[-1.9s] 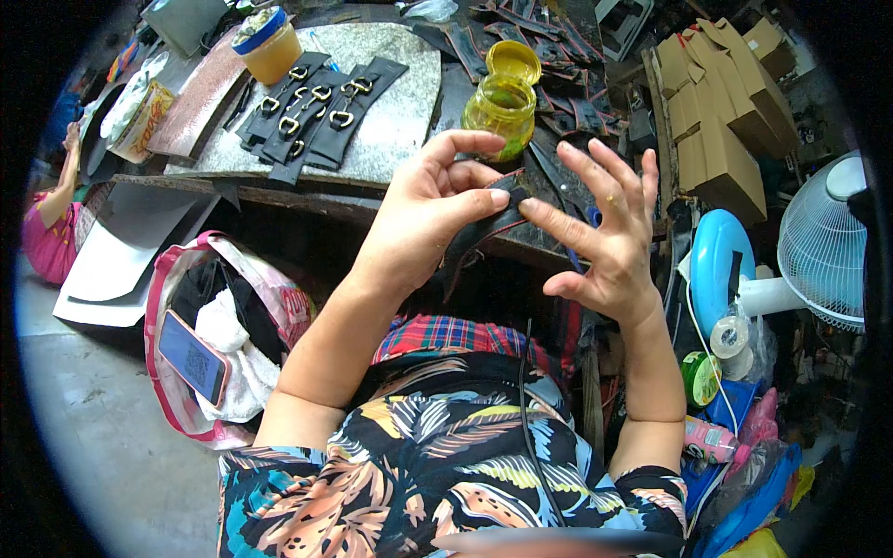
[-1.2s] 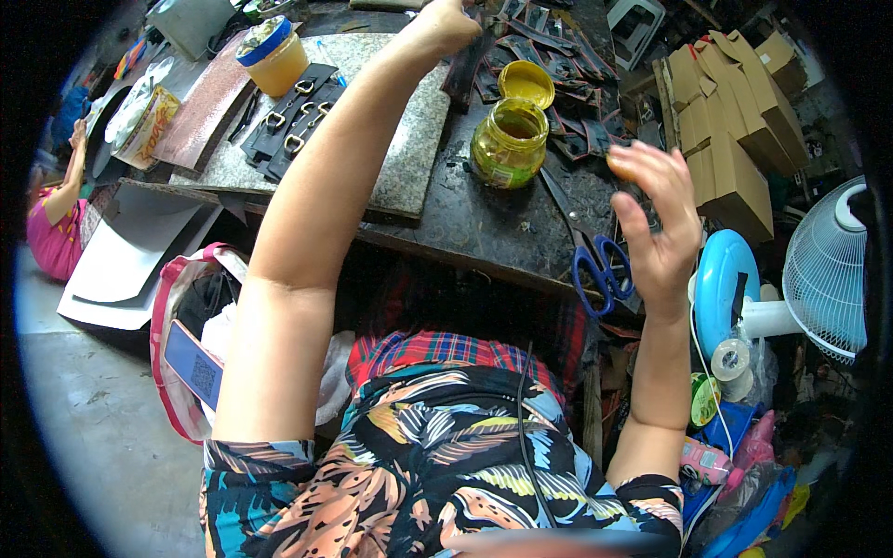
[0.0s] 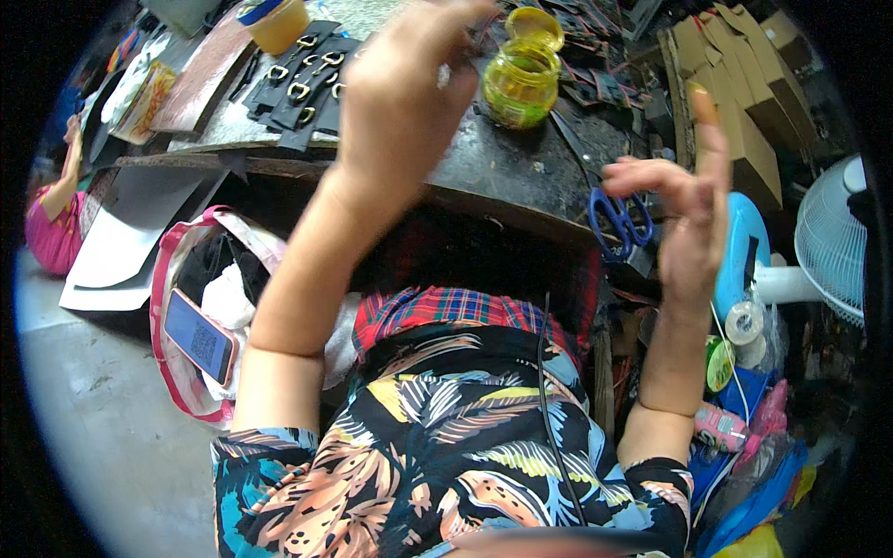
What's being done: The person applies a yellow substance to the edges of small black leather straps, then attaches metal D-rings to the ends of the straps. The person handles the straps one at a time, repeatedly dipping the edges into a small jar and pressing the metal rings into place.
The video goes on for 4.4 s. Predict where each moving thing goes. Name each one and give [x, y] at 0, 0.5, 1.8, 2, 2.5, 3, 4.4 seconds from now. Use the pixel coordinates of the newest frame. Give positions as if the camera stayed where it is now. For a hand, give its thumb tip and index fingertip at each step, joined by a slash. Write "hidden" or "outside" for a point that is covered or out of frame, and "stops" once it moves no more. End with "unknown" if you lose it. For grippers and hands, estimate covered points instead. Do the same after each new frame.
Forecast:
black leather strap with metal buckle: [467, 49] [568, 224] [557, 236] [516, 215] [470, 169] [487, 147] [531, 208]
left hand: [462, 65]/[483, 22] [559, 248]/[572, 196] [565, 225]/[565, 219] [538, 186]/[539, 184] [445, 120]/[452, 104] [432, 112]/[447, 107] [550, 189]/[555, 160]
right hand: [714, 184]/[683, 98] [612, 223]/[647, 142] [590, 259]/[572, 218] [614, 260]/[589, 212] [484, 51]/[510, 29] [604, 162]/[613, 92] [584, 212]/[580, 169]

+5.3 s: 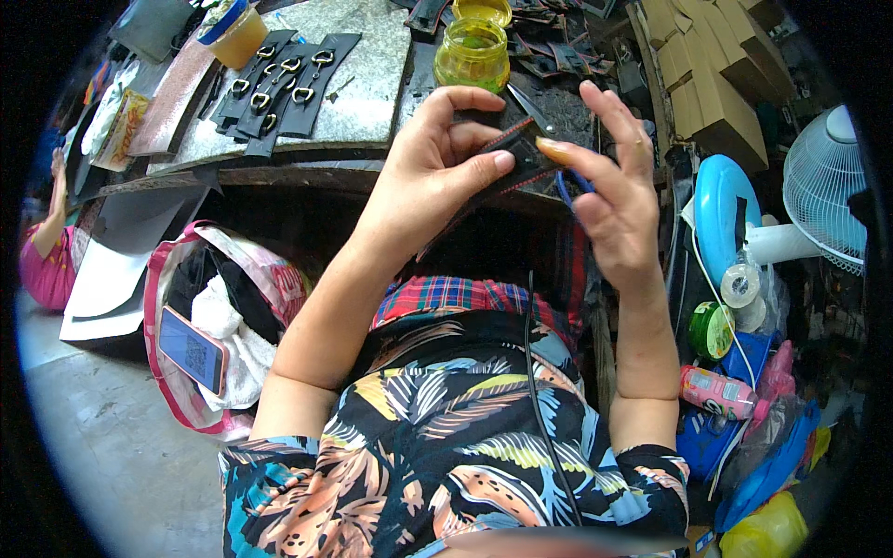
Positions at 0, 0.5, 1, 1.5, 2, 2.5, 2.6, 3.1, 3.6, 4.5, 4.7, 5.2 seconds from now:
black leather strap with metal buckle: [486, 181] [460, 166] [376, 27] [383, 9] stops
black leather strap with metal buckle: [315, 84] [315, 84] [315, 84] [315, 84] [310, 79] [493, 177] [497, 191] [482, 193] [480, 201] [506, 156] [452, 131] [427, 143]
left hand: [512, 161]/[497, 103] [488, 143]/[480, 97] outside outside [337, 52]/[325, 47] [481, 169]/[501, 146] [500, 177]/[517, 156] [504, 165]/[510, 155] [508, 166]/[513, 162] [487, 168]/[508, 99] [460, 129]/[458, 109] [435, 101]/[449, 97]
right hand: [551, 209]/[538, 146] [525, 222]/[528, 145] [543, 162]/[534, 110] [457, 50]/[475, 43] [550, 89]/[551, 69] [553, 161]/[581, 68] [553, 157]/[578, 78] [564, 176]/[557, 138] [553, 194]/[533, 160] [547, 155]/[545, 38] [505, 38]/outside [496, 6]/[501, 1]

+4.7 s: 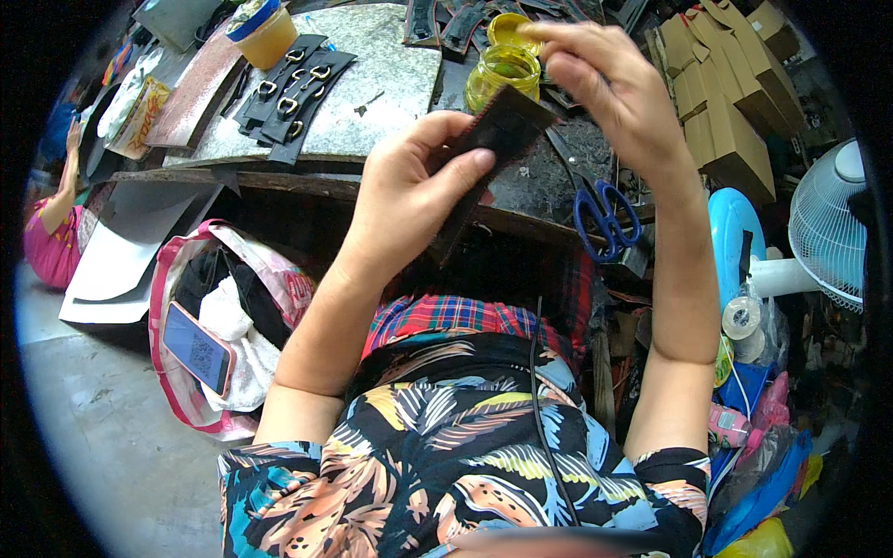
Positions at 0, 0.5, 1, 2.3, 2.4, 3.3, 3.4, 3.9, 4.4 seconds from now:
black leather strap with metal buckle: [484, 160] [459, 169] [491, 185] [474, 204] [460, 172] [415, 21] stops
black leather strap with metal buckle: [310, 105] [310, 105] [310, 105] [310, 105] [310, 105] [310, 105] [310, 105] [304, 79] [512, 234]
left hand: [490, 157]/[488, 136] [466, 126]/[478, 122] [507, 151]/[509, 131] [507, 154]/[513, 148] [476, 125]/[484, 120] outside [347, 1]/outside [313, 25]/[303, 22] [533, 204]/[536, 194]
right hand: [542, 72]/[523, 26] [536, 39]/[536, 30] [593, 164]/[601, 103] [527, 224]/[528, 159] [519, 228]/[516, 169] [491, 68]/[504, 59] [474, 70]/[498, 59] [613, 142]/[591, 89] [566, 191]/[601, 117]

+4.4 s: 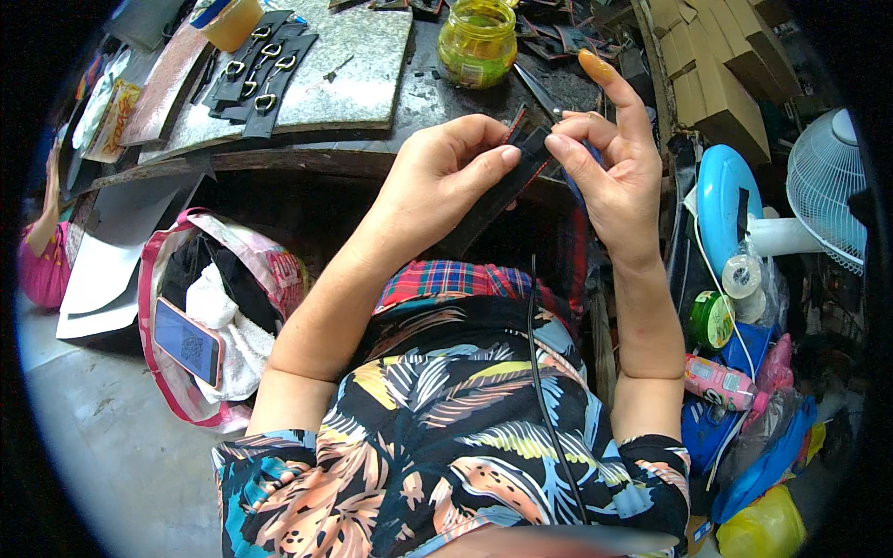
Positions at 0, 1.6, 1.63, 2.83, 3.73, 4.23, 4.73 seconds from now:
black leather strap with metal buckle: [495, 188] [427, 156] [426, 151] [507, 181] [483, 178] [458, 146] [377, 5]
left hand: [516, 155]/[519, 146] [428, 102]/[433, 97] [422, 99]/[426, 95] [514, 190]/[518, 155] [510, 149]/[518, 135] [482, 125]/[480, 123] outside
right hand: [551, 139]/[584, 62] [459, 24]/[466, 3] [452, 24]/[465, 4] [561, 170]/[583, 71] [549, 189]/[531, 145] [554, 200]/[531, 159] [585, 87]/[570, 43]

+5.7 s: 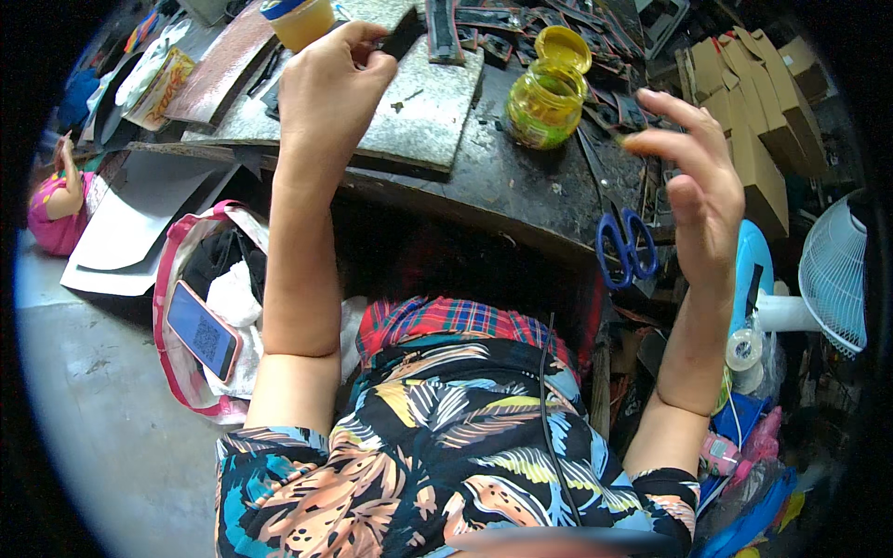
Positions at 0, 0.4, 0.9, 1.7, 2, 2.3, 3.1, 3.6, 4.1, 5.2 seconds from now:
black leather strap with metal buckle: [384, 53] [560, 251] [547, 248] [535, 241] [489, 187] [459, 142] [558, 219] [561, 250] [570, 249] [529, 223]
left hand: [387, 60]/[388, 37] [568, 215]/[576, 201] [559, 207]/[569, 198] [547, 198]/[552, 191] [467, 134]/[467, 116] [442, 121]/[426, 92] [531, 194]/[544, 143] [528, 199]/[547, 166] [545, 213]/[550, 199] [553, 201]/[548, 187]
right hand: [658, 181]/[639, 127] [602, 206]/[636, 137] [604, 240]/[598, 206] [612, 247]/[590, 214] [605, 92]/[583, 70] [555, 62]/[555, 46] [599, 216]/[623, 120] [603, 244]/[619, 145] [612, 240]/[620, 143] [608, 222]/[627, 156]

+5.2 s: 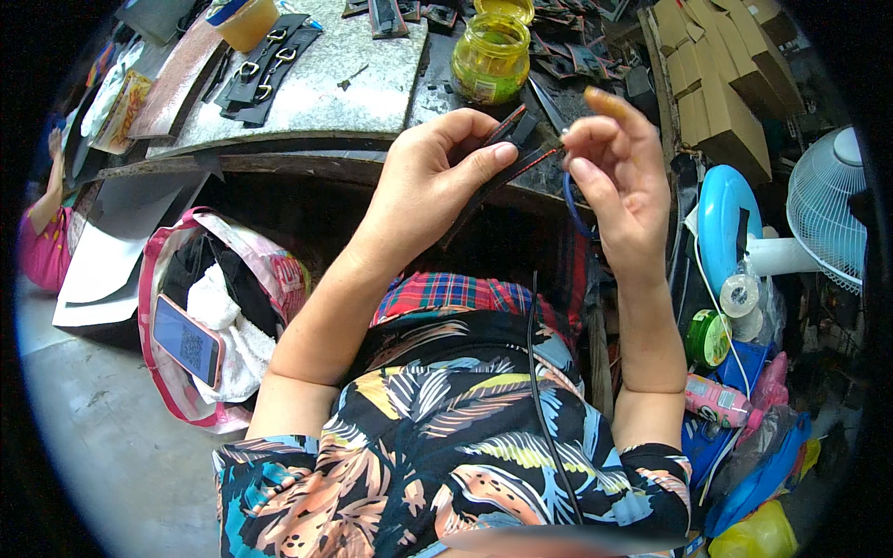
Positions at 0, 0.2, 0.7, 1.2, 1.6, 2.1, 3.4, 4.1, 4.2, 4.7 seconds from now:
black leather strap with metal buckle: [486, 174] [486, 179] [482, 191] [461, 170] [437, 166] [368, 21] [344, 33] stops
black leather strap with metal buckle: [274, 75] [274, 75] [274, 75] [274, 75] [274, 75] [274, 75] [505, 154] [486, 186] [484, 187] [468, 161]
left hand: [511, 152]/[505, 141] [512, 152]/[509, 138] [513, 155]/[513, 151] [490, 138]/[492, 138] [469, 121]/[473, 117] outside [502, 149]/[498, 144] [511, 153]/[524, 140] [512, 154]/[526, 141] [485, 126]/[491, 129]
right hand: [571, 165]/[582, 95] [566, 180]/[549, 140] [553, 189]/[536, 151] [590, 163]/[539, 107] [521, 170]/[481, 124] [545, 6]/[529, 0] [567, 125]/[600, 44] [553, 177]/[540, 136] [552, 177]/[538, 135] [572, 157]/[538, 131]

